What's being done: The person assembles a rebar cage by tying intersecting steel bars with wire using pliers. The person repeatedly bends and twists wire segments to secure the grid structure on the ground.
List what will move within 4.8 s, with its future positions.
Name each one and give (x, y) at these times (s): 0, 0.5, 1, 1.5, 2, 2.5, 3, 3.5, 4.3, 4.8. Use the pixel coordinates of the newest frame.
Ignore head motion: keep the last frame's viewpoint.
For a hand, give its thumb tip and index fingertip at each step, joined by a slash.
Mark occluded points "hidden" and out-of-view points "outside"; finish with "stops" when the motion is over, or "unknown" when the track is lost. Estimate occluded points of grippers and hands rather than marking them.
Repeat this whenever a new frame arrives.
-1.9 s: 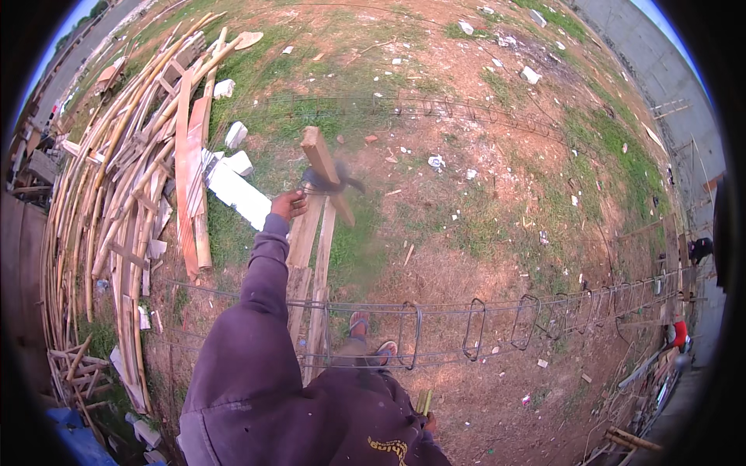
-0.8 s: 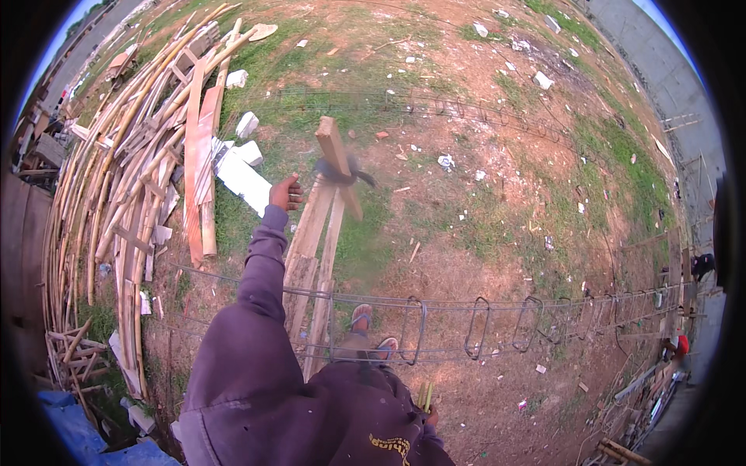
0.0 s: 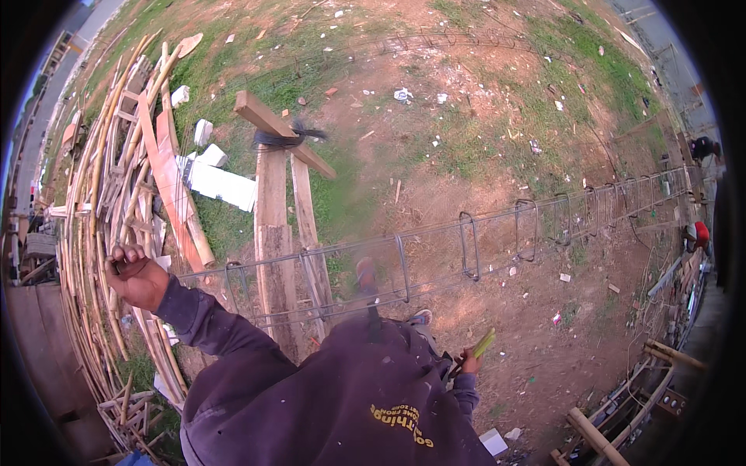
pliers with yellow-green handles: (470, 358) (491, 315) (500, 254) stops
thin piece of tie wire: (114, 261) (401, 318) (407, 351) (473, 353) (471, 300) (463, 322) (446, 325) (429, 311) (389, 298) (396, 304)
left hand: (105, 264)/(113, 256) (408, 320)/(400, 325) (413, 354)/(407, 355) (472, 361)/(472, 354) (473, 290)/(471, 274) (476, 310)/(476, 294) (456, 309)/(455, 294) (430, 298)/(431, 294) (385, 288)/(381, 287) (398, 308)/(397, 300)
right hand: (467, 347)/(470, 347) (491, 304)/(494, 298) (502, 258)/(506, 254) (495, 236)/(486, 223) (475, 313)/(455, 315) (465, 335)/(445, 345) (454, 340)/(439, 346) (442, 325)/(428, 321) (393, 306)/(386, 307) (395, 306)/(388, 308)

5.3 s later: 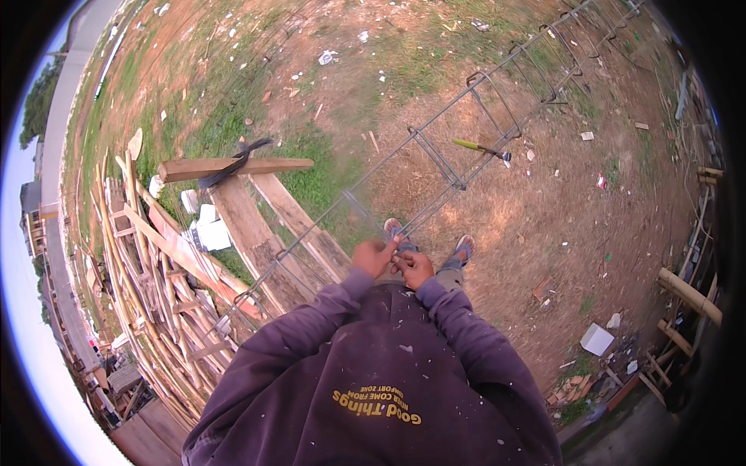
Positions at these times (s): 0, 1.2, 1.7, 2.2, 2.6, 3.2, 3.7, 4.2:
pliers with yellow-green handles: (483, 149) (483, 149) (483, 149) (483, 149) (483, 149) (483, 149) (510, 152) (497, 284)
thin piece of tie wire: (396, 250) (391, 255) (391, 236) (404, 253) (404, 256) (398, 261) (391, 240) (390, 240)
right hand: (395, 259)/(392, 262) (394, 262)/(393, 264) (386, 231)/(390, 217) (418, 261)/(416, 250) (413, 276)/(412, 268) (402, 282)/(405, 287) (515, 160)/(527, 155) (489, 262)/(482, 254)

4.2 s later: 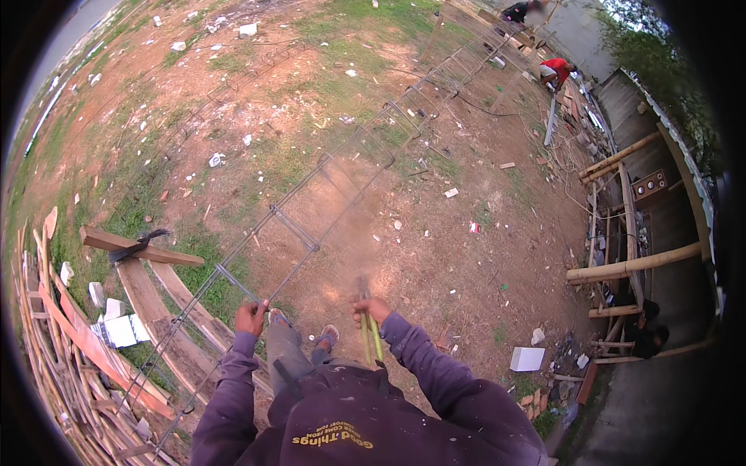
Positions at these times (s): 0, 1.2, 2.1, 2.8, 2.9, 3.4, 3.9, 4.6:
pliers with yellow-green handles: (368, 323) (298, 310) (300, 316) (309, 326) (308, 324) (306, 295) (310, 327) (308, 300)
right hand: (354, 304)/(348, 301) (314, 317)/(302, 305) (311, 332)/(312, 311) (314, 342)/(325, 338) (321, 346)/(328, 326) (331, 290)/(325, 278) (323, 340)/(333, 338) (333, 298)/(333, 290)

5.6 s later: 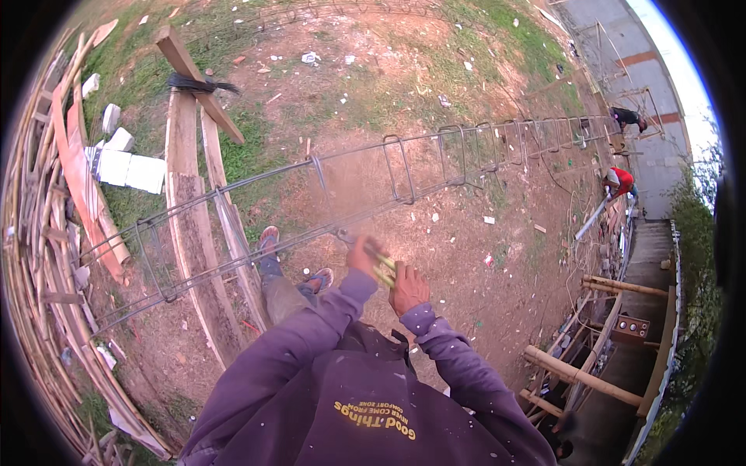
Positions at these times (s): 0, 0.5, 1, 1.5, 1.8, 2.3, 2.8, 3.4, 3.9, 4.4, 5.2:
pliers with yellow-green handles: (375, 257) (381, 261) (379, 257) (376, 256) (379, 258) (372, 273) (401, 285) (452, 164) (387, 209) (406, 192) (406, 192)
thin piece of tie wire: (351, 239) (358, 232) (358, 234) (356, 233) (357, 232) (362, 268) (351, 229) (257, 232) (291, 232) (375, 228) (375, 244)
left hand: (365, 236)/(368, 239) (368, 223)/(373, 234) (362, 224)/(374, 233) (364, 229)/(371, 228) (364, 222)/(369, 233) (374, 273)/(357, 268) (351, 224)/(353, 239) (246, 226)/(263, 235) (291, 228)/(300, 232) (367, 250)/(366, 242) (380, 244)/(378, 239)
right hand: (392, 284)/(397, 267) (390, 287)/(399, 279) (391, 288)/(395, 287) (385, 286)/(390, 290) (376, 284)/(384, 281) (376, 294)/(382, 295) (400, 304)/(394, 289) (434, 195)/(423, 197) (379, 230)/(382, 230) (402, 213)/(394, 206) (373, 263)/(371, 262)

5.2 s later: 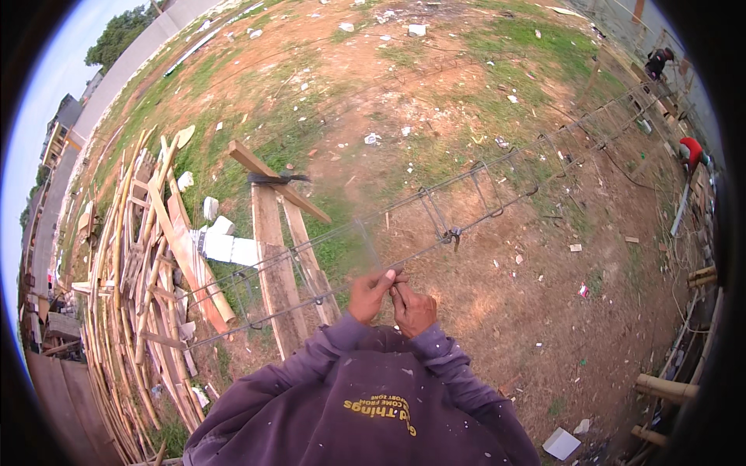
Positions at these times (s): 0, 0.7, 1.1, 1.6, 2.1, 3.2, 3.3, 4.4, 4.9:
thin piece of tie wire: (395, 276) (374, 280) (375, 259) (376, 257) (384, 270) (359, 234) (359, 233) (371, 223) (373, 235)
left hand: (394, 274)/(400, 272) (340, 237)/(350, 232) (315, 213)/(328, 208) (312, 202)/(329, 195) (359, 235)/(373, 231) (355, 228)/(357, 230) (356, 226)/(358, 227) (365, 227)/(360, 230) (364, 228)/(360, 230)
right hand: (394, 291)/(396, 292) (405, 308)/(403, 317) (444, 298)/(433, 307) (431, 313)/(423, 324) (404, 296)/(397, 294) (363, 250)/(366, 242) (365, 248)/(369, 241) (376, 220)/(381, 216) (381, 247)/(374, 238)

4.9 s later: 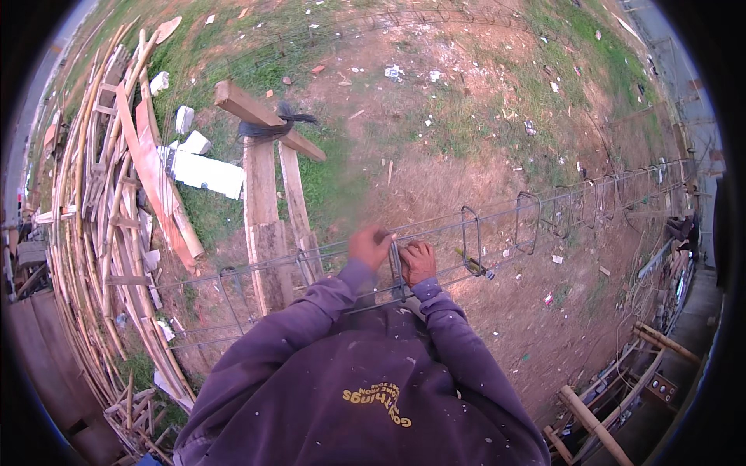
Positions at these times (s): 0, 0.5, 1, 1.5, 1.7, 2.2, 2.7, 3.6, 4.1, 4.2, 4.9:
pliers with yellow-green handles: (474, 266) (474, 266) (474, 266) (474, 266) (481, 267) (499, 271) (495, 257) (423, 217) (441, 238) (441, 238) (441, 228)
thin piece of tie wire: (397, 243) (402, 253) (394, 219) (393, 252) (390, 235) (380, 248) (402, 240) (412, 236) stops
left hand: (392, 237)/(384, 235) (391, 248)/(395, 237) (400, 239)/(393, 232) (396, 244)/(392, 234) (390, 239)/(385, 233) (385, 254)/(374, 240) (403, 239)/(406, 237) (415, 241)/(419, 238) (413, 248)/(421, 246) stops
right hand: (402, 255)/(396, 243) (412, 263)/(413, 260) (391, 208)/(402, 202) (403, 263)/(400, 262) (455, 258)/(462, 253) (507, 275)/(520, 259) (478, 247)/(468, 240) (432, 215)/(430, 209) (437, 242)/(447, 236) (437, 244)/(446, 239) (438, 241)/(442, 227)

